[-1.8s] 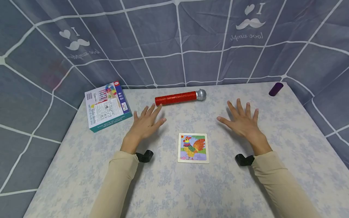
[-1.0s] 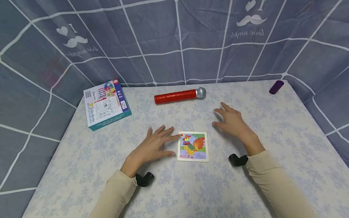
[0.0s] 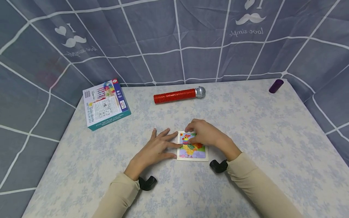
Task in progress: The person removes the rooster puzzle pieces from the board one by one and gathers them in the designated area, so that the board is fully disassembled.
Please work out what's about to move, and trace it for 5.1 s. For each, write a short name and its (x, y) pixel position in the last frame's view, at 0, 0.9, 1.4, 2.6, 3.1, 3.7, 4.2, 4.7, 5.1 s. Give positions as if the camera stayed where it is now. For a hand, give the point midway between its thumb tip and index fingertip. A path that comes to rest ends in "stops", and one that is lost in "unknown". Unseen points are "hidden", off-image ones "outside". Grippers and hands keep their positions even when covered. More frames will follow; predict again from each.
rooster head puzzle piece: (184, 137) (184, 138) (182, 137) (184, 137) (185, 137) (214, 134) (216, 134) stops
right hand: (184, 138) (184, 141) (184, 142) (183, 136) (186, 135) (213, 130) (216, 130) (216, 131) (213, 128)

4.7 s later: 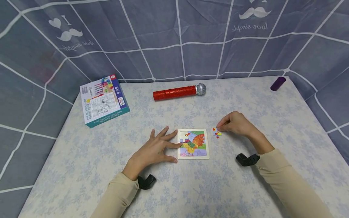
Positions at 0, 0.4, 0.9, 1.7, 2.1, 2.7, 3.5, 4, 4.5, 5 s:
blue and green sky puzzle piece: (193, 135) (193, 135) (193, 135) (193, 135) (192, 135) (192, 136) (192, 136) (192, 136) (192, 134) (205, 130)
right hand: (217, 129) (214, 127) (189, 135) (187, 137) (187, 135) (189, 133) (188, 136) (188, 137) (188, 135) (204, 127)

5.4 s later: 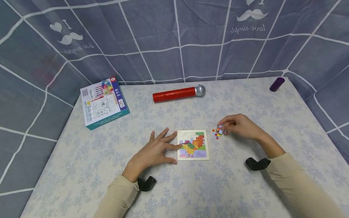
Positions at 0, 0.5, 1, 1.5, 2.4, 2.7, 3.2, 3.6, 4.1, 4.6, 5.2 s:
blue and green sky puzzle piece: (222, 130) (226, 132) stops
upper tail corner puzzle piece: (200, 137) (200, 137) (200, 137) (200, 137) (200, 137) (200, 137) (200, 139) (200, 139) (200, 137) (201, 137) (227, 134)
right hand: (218, 128) (224, 130) (225, 131) (222, 129) (195, 134) (195, 134) (194, 134) (192, 134) (195, 136) (198, 134) (223, 130)

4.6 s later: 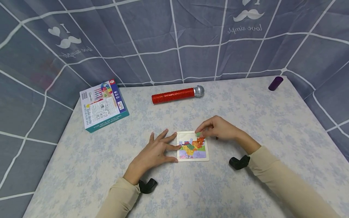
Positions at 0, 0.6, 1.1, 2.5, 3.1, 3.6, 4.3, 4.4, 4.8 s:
upper tail corner puzzle piece: (200, 137) (226, 134) (239, 133) hidden (239, 133) stops
right hand: (197, 135) (222, 130) (236, 130) (211, 128) (185, 146) stops

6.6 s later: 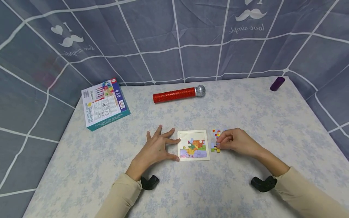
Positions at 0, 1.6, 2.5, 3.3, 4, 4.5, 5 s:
rooster body puzzle piece: (193, 145) (193, 145) (193, 145) (192, 144) (193, 145) (193, 144) (203, 146)
right hand: (216, 146) (220, 145) (194, 143) (195, 145) (194, 144) (194, 144) (204, 144)

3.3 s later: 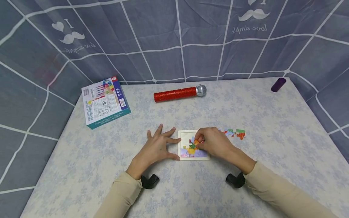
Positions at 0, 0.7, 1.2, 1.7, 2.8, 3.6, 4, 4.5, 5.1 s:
rooster body puzzle piece: (193, 144) (194, 145) (194, 144) (204, 146) (231, 145) (231, 146) (231, 148) hidden hidden
right hand: (195, 145) (195, 144) (195, 144) (205, 144) (232, 142) (232, 142) (224, 141) (204, 145) (203, 146)

